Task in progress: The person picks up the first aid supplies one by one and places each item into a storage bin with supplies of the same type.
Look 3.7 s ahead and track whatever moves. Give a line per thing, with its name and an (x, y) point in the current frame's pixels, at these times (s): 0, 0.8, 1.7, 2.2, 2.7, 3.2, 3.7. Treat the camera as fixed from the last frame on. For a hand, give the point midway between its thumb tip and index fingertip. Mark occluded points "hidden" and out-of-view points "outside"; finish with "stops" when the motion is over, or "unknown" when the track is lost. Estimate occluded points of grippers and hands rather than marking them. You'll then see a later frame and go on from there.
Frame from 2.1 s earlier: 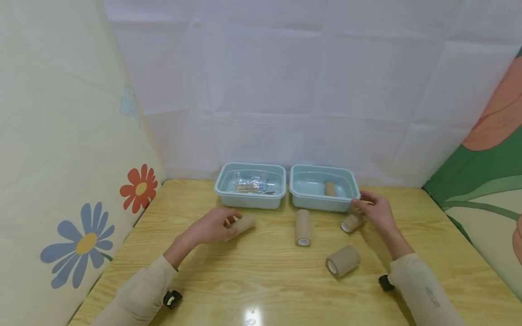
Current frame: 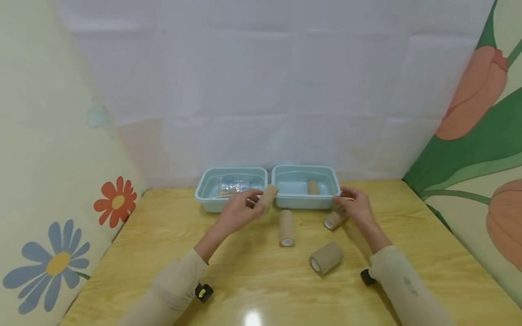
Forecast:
slim tan bandage roll: (267, 197) (280, 185) (282, 177) (281, 174) (279, 173) (297, 187) (297, 187)
left hand: (248, 198) (261, 185) (263, 175) (262, 172) (260, 171) (259, 171) (266, 176)

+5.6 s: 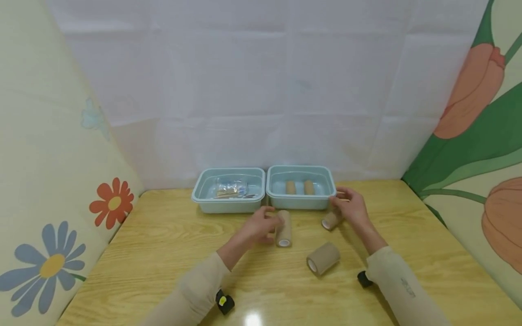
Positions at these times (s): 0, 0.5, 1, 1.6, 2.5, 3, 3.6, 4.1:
long tan bandage roll: (284, 228) (284, 228) (283, 228) (284, 228) (287, 216) (285, 208) (283, 191) (283, 181)
left hand: (262, 214) (266, 218) (267, 219) (267, 219) (270, 206) (267, 198) (265, 181) (265, 172)

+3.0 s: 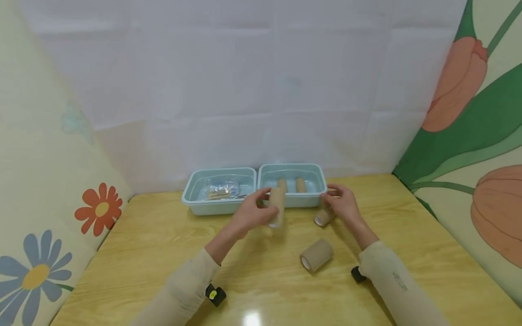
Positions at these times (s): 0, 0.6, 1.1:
long tan bandage roll: (277, 207) (274, 190) (274, 180)
left hand: (258, 197) (256, 180) (256, 172)

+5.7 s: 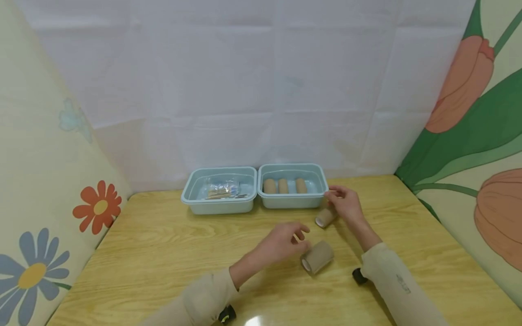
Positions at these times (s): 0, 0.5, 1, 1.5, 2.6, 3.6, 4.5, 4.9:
thick tan bandage roll: (317, 257) (317, 257) (318, 257) (318, 257) (318, 256) (315, 244) (306, 217) (300, 211)
left hand: (292, 236) (299, 243) (300, 250) (300, 252) (300, 250) (294, 238) (285, 213) (279, 206)

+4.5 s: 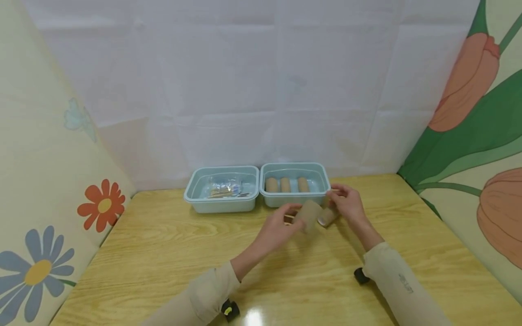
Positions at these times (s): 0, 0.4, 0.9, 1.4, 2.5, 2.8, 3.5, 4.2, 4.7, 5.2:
thick tan bandage roll: (308, 216) (302, 210) (297, 194) (289, 183) (273, 174) (273, 176) (310, 182) stops
left hand: (287, 212) (281, 205) (274, 192) (269, 179) (254, 170) (253, 173) (262, 176) (269, 181) (273, 189) (269, 197)

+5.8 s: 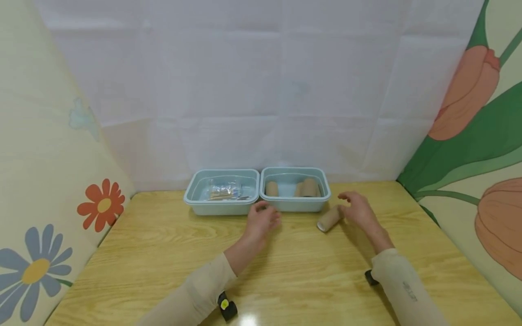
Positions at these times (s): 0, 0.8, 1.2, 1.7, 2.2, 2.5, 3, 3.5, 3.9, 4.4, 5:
tan bandage roll: (329, 218) (332, 222) (332, 222) (331, 222) (328, 222) (328, 221) (326, 213) (321, 202) (309, 192) (298, 189) (290, 187)
right hand: (321, 200) (319, 213) (321, 214) (322, 215) (319, 217) (319, 215) (318, 209) (311, 204) (301, 195) (291, 190) (283, 187)

